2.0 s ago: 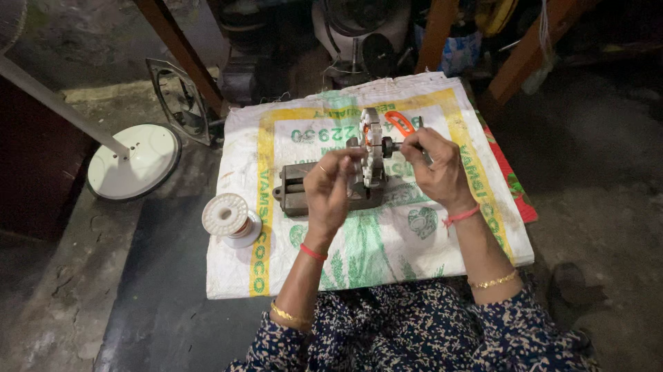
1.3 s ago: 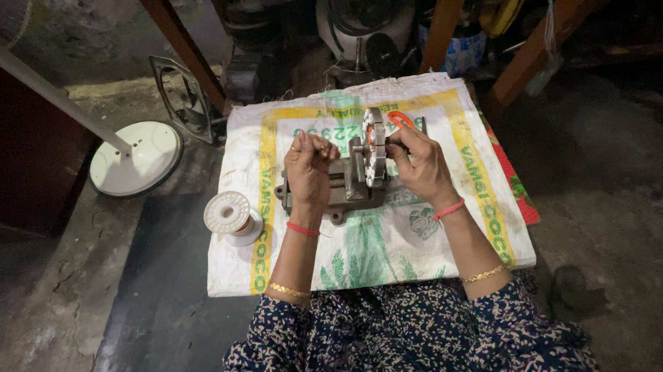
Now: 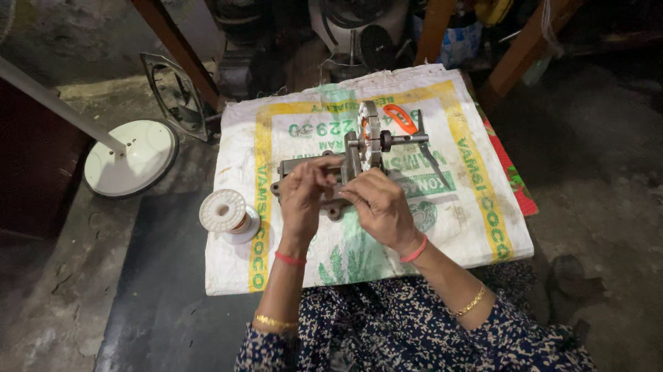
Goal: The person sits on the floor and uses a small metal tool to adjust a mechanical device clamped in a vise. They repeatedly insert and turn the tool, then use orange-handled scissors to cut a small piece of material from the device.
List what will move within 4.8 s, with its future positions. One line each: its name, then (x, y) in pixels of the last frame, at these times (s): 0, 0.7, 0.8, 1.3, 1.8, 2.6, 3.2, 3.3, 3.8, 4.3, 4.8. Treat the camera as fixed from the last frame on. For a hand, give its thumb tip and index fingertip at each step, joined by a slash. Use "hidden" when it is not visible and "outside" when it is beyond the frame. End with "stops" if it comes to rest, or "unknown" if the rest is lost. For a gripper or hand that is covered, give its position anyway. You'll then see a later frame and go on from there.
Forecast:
thin copper wire: (338, 190) (358, 180) (368, 169) (377, 151) (363, 146) (352, 144) (336, 172) (335, 176) (336, 183) (370, 178) (376, 163)
left hand: (307, 166)/(319, 183) (349, 164)/(358, 168) (349, 161)/(357, 163) (352, 152)/(360, 157) (309, 137)/(319, 155) (290, 134)/(302, 149) (298, 164)/(309, 180) (302, 177)/(311, 193) (311, 169)/(324, 185) (355, 174)/(361, 171) (357, 167)/(360, 165)
right hand: (344, 194)/(345, 190) (365, 187)/(366, 184) (377, 174)/(377, 173) (395, 152)/(396, 150) (386, 145)/(389, 144) (383, 146)/(380, 141) (361, 179)/(360, 169) (350, 186)/(346, 167) (359, 191)/(353, 185) (378, 180)/(380, 178) (390, 162)/(394, 163)

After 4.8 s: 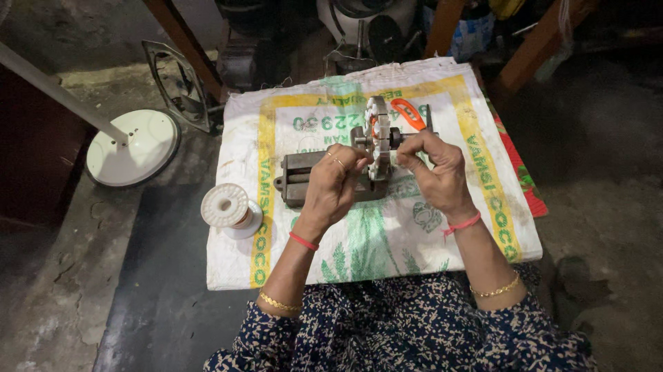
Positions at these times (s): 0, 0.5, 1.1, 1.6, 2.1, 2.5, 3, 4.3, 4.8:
thin copper wire: (384, 157) (384, 145) (362, 140) (343, 143) (330, 182) (324, 183) (294, 158) (362, 190) (385, 161)
left hand: (364, 161)/(367, 160) (348, 151)/(361, 153) (297, 138)/(309, 155) (272, 145)/(286, 164) (301, 187)/(308, 207) (298, 187)/(307, 202) (235, 116)/(243, 136) (364, 192)/(373, 161) (364, 174)/(370, 158)
right hand: (398, 157)/(403, 157) (407, 139)/(411, 141) (400, 139)/(404, 137) (398, 139)/(402, 138) (356, 183)/(352, 163) (359, 186)/(352, 179) (355, 185)/(355, 184) (364, 191)/(372, 189) (395, 159)/(398, 161)

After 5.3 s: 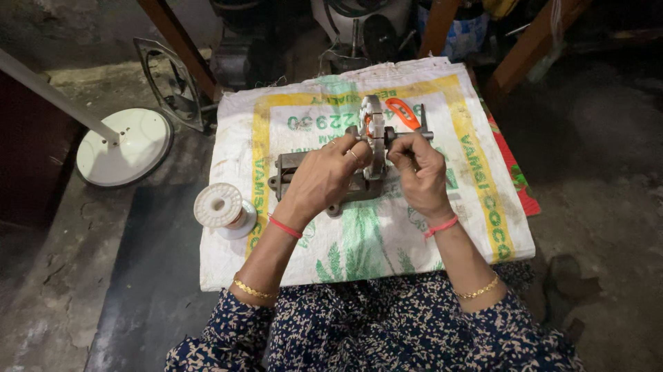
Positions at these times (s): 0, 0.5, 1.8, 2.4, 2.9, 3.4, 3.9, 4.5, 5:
thin copper wire: (380, 155) (381, 154) (367, 141) (362, 151) (351, 157) (350, 159) (357, 164) (362, 166) (370, 148)
left hand: (356, 166)/(362, 159) (356, 164)/(360, 156) (347, 146)/(342, 155) (342, 157)/(339, 162) (338, 161)/(333, 170) (338, 161)/(332, 175) (349, 167)/(342, 181) (350, 170)/(344, 184) (342, 159)/(338, 130)
right hand: (391, 152)/(395, 154) (397, 147)/(402, 149) (395, 144)/(394, 137) (392, 150)/(392, 144) (370, 167)/(392, 142) (365, 159)/(382, 155) (368, 159)/(383, 161) (385, 154)/(382, 145) (384, 152)/(380, 144)

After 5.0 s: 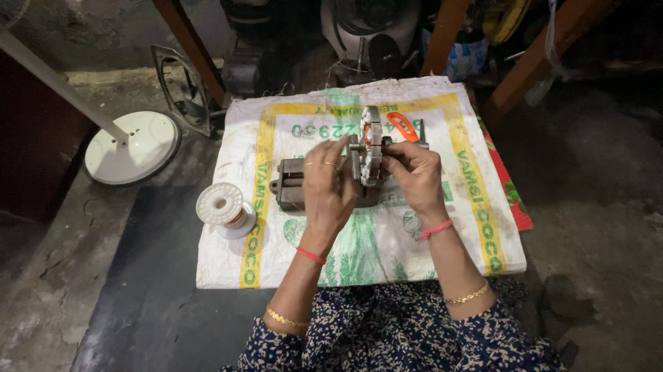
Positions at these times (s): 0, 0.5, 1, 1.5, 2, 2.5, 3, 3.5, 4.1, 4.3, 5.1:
thin copper wire: (371, 155) (374, 153) (374, 154) (372, 153) (375, 152) (375, 150) (374, 152) (370, 169) (344, 190) (354, 187) (378, 156)
left hand: (345, 163)/(342, 135) (365, 161)/(363, 148) (365, 160)/(364, 147) (359, 158)/(362, 145) (364, 162)/(367, 148) (362, 165)/(365, 147) (363, 163)/(365, 148) (341, 183)/(348, 173) (340, 185)/(339, 187) (352, 179)/(352, 180) (355, 159)/(358, 154)
right hand: (384, 160)/(381, 152) (383, 159)/(381, 150) (382, 160)/(378, 153) (379, 158)/(378, 152) (385, 149)/(382, 147) (384, 156)/(383, 147) (384, 162)/(387, 152) (389, 173)/(390, 166) (349, 198)/(345, 190) (357, 194)/(357, 193) (392, 151)/(391, 156)

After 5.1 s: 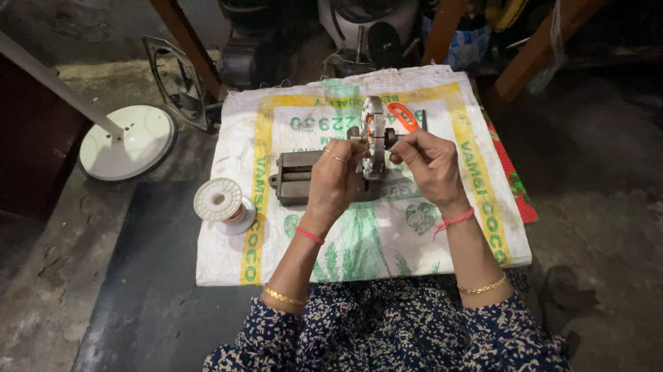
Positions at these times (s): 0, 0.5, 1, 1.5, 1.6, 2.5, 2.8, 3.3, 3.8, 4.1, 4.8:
thin copper wire: (380, 151) (374, 142) (367, 138) (357, 142) (355, 145) (350, 188) (364, 183) (373, 166) (377, 154) (370, 146) (353, 143)
left hand: (357, 154)/(360, 150) (353, 142)/(355, 144) (345, 141)/(347, 145) (326, 149)/(327, 156) (311, 153)/(313, 159) (346, 194)/(351, 171) (355, 177)/(363, 175) (358, 173)/(361, 161) (351, 160)/(358, 152) (345, 146)/(348, 149) (313, 147)/(307, 158)
right hand: (395, 146)/(394, 151) (388, 140)/(393, 141) (386, 138)/(391, 140) (389, 140)/(388, 135) (404, 133)/(404, 127) (363, 198)/(355, 187) (370, 192)/(370, 186) (389, 173)/(385, 166) (394, 155)/(394, 148) (394, 144)/(397, 138) (406, 135)/(407, 134)

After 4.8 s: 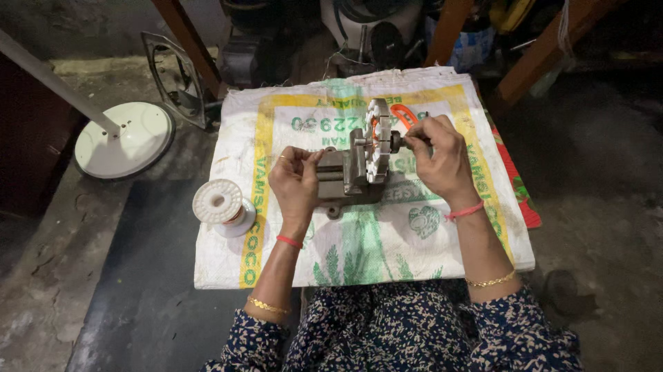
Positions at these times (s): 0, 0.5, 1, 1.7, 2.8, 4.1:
thin copper wire: (357, 146) (353, 209) (350, 192) (386, 161) (369, 147) (355, 155)
left hand: (317, 150)/(311, 160) (353, 226)/(344, 227) (349, 171)/(359, 178) (370, 160)/(367, 159) (308, 129)/(314, 145) (337, 153)/(338, 171)
right hand: (411, 138)/(412, 138) (356, 200)/(353, 187) (351, 205)/(352, 201) (404, 165)/(401, 171) (398, 146)/(401, 146) (371, 161)/(391, 148)

